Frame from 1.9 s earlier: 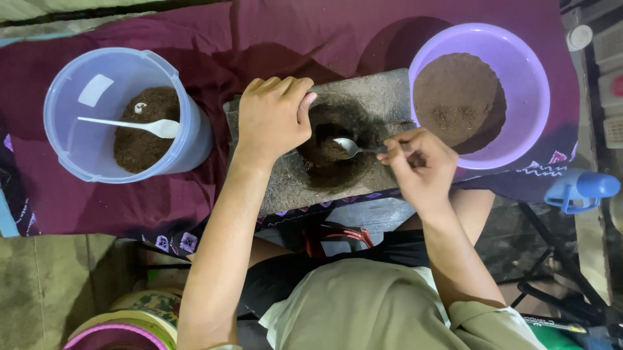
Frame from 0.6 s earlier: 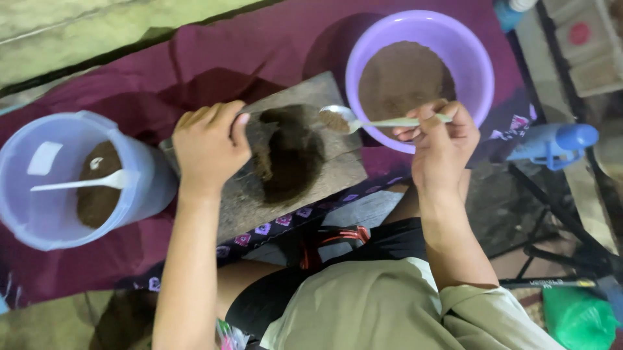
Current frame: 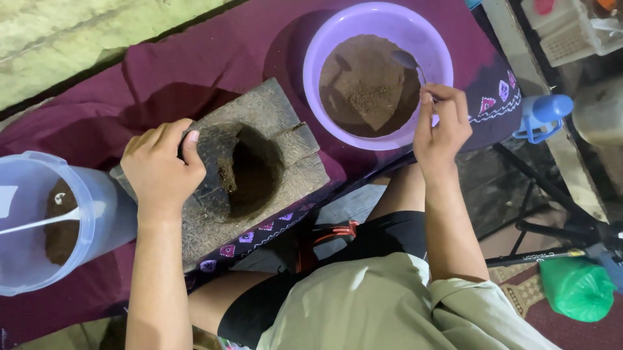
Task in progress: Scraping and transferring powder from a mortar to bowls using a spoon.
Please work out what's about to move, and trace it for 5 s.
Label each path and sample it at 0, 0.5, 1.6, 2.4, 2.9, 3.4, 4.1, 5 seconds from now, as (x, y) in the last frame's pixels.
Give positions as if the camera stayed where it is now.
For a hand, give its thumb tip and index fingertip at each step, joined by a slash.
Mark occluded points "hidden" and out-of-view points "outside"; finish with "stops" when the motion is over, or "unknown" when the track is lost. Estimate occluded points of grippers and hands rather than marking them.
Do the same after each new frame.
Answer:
metal spoon: (421, 76) (263, 158) (250, 176) (287, 154) (295, 148) (413, 103) (281, 151) (265, 169)
rectangular wooden mortar: (238, 175) (228, 176) (223, 173) (233, 169) (228, 176) (251, 174) (235, 174) (232, 175)
left hand: (195, 131)/(191, 124) (189, 134)/(188, 127) (175, 132)/(175, 128) (188, 131)/(186, 122) (186, 136)/(187, 129) (209, 133)/(206, 124) (195, 135)/(195, 126) (189, 136)/(194, 127)
right hand: (427, 88)/(425, 116) (284, 174)/(295, 187) (269, 173)/(285, 184) (319, 130)/(335, 149) (333, 127)/(347, 145) (437, 108)/(432, 132) (304, 173)/(311, 187) (286, 156)/(299, 173)

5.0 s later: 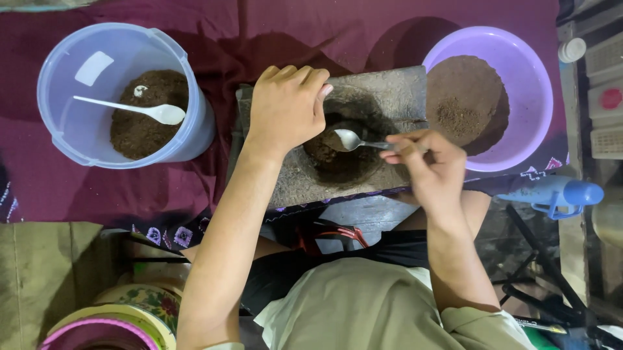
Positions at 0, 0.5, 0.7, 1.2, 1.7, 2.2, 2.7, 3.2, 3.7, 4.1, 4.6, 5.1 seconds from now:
metal spoon: (373, 145) (398, 139) (400, 139) (400, 142) (520, 133) (536, 130) (379, 128) (342, 151) (389, 144) (398, 140) (398, 144) (493, 145)
rectangular wooden mortar: (337, 138) (342, 140) (342, 139) (341, 142) (352, 148) (349, 144) (334, 140) (332, 139) (337, 140) (339, 139) (337, 139) (344, 151)
left hand: (322, 85)/(326, 79) (326, 88)/(326, 80) (328, 87)/(326, 79) (328, 90)/(326, 83) (343, 95)/(337, 86) (337, 94)/(331, 85) (323, 88)/(321, 81) (318, 84)/(320, 80) (323, 87)/(322, 81) (324, 85)/(323, 80) (324, 86)/(323, 81) (334, 99)/(330, 90)
right hand: (402, 141)/(404, 162) (440, 138)/(450, 159) (443, 137)/(452, 158) (447, 142)/(456, 164) (552, 150)/(544, 172) (558, 160)/(533, 181) (385, 151)/(388, 168) (355, 158)/(374, 177) (431, 139)/(439, 161) (439, 139)/(448, 161) (441, 142)/(451, 166) (533, 162)/(532, 187)

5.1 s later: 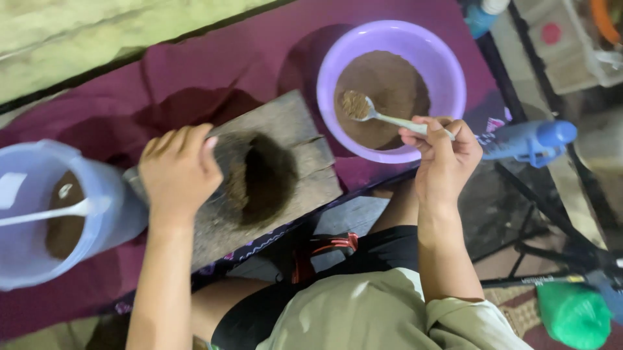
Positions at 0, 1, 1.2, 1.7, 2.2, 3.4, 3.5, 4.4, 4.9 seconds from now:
metal spoon: (392, 121) (271, 165) (231, 167) (241, 166) (273, 169) (421, 114) (428, 110) (260, 194) (252, 189)
left hand: (211, 139)/(211, 129) (203, 137)/(205, 128) (203, 134)/(202, 126) (198, 135)/(203, 128) (201, 136)/(205, 129) (221, 141)/(220, 128) (212, 139)/(214, 127) (204, 137)/(204, 129) (199, 134)/(202, 128)
right hand: (435, 124)/(443, 150) (288, 189)/(306, 203) (250, 187)/(264, 196) (253, 182)/(276, 190) (295, 158)/(312, 178) (464, 117)/(467, 140) (454, 121)/(452, 136) (277, 194)/(300, 217) (267, 188)/(287, 204)

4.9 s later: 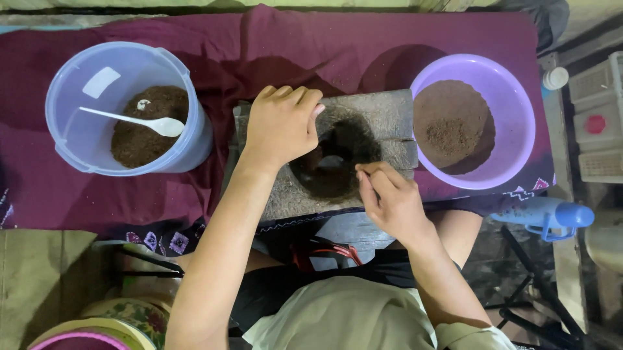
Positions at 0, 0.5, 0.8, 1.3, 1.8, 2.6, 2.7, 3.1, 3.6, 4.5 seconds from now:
metal spoon: (347, 167) (357, 165) (349, 149) (367, 166) (390, 162) (501, 159) (501, 161) (522, 156) (357, 182) (345, 174)
left hand: (317, 102)/(318, 98) (315, 105)/(318, 100) (315, 105)/(318, 99) (314, 105)/(318, 98) (319, 107)/(322, 99) (332, 112)/(328, 104) (332, 112)/(329, 102) (335, 112)/(328, 103) (327, 105)/(324, 97) (314, 101)/(317, 96)
right hand: (361, 171)/(373, 192) (373, 169)/(383, 191) (358, 165)/(369, 185) (391, 158)/(403, 186) (431, 153)/(439, 176) (543, 174)/(535, 197) (536, 173)/(520, 194) (529, 177)/(511, 198) (370, 190)/(385, 214) (358, 176)/(373, 196)

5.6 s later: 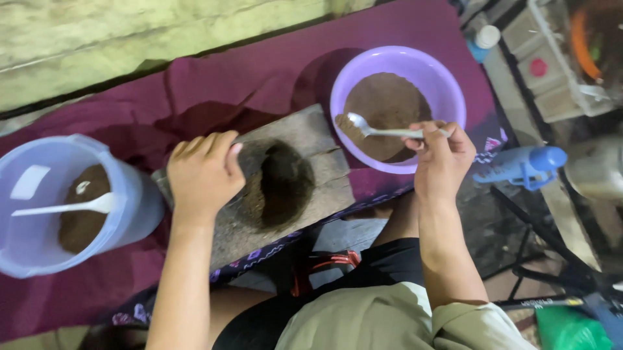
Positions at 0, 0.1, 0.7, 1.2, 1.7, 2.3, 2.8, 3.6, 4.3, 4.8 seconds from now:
metal spoon: (389, 132) (408, 126) (443, 116) (335, 172) (275, 199) (263, 208) (251, 193) (278, 198) (273, 181) (271, 207)
rectangular wooden mortar: (265, 185) (265, 185) (268, 183) (260, 181) stops
left hand: (237, 145)/(236, 135) (239, 146)/(237, 135) (241, 142)/(237, 135) (234, 141)/(231, 132) (218, 138)/(220, 132) (218, 141)/(220, 133) stops
right hand: (430, 127)/(441, 148) (445, 124)/(452, 145) (461, 130)/(448, 154) (362, 184)/(362, 195) (290, 194)/(312, 216) (279, 205)/(302, 225) (269, 204)/(282, 209) (288, 202)/(307, 218) (285, 191)/(301, 205) (274, 207)/(301, 220)

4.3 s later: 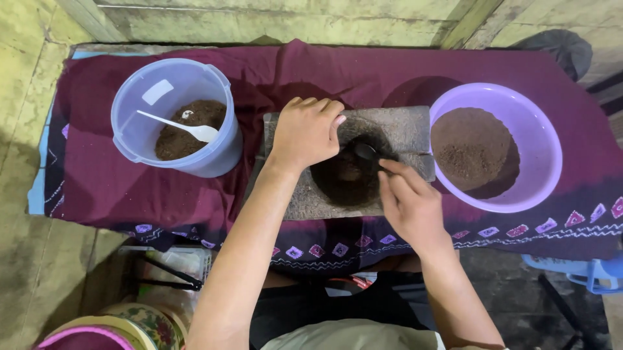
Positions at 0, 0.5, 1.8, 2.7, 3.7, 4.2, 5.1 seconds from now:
metal spoon: (376, 160) (361, 184) (375, 200) (447, 199) (401, 189) (366, 164) (366, 191)
left hand: (338, 118)/(336, 115) (339, 115)/(337, 114) (341, 118)/(342, 111) (353, 126)/(350, 118) (343, 123)/(339, 119) (340, 119)/(338, 117) (342, 118)/(339, 116)
right hand: (383, 172)/(391, 190) (364, 185)/(383, 205) (389, 215)/(394, 215) (468, 226)/(464, 230) (404, 200)/(410, 201) (382, 174)/(368, 171) (373, 196)/(374, 193)

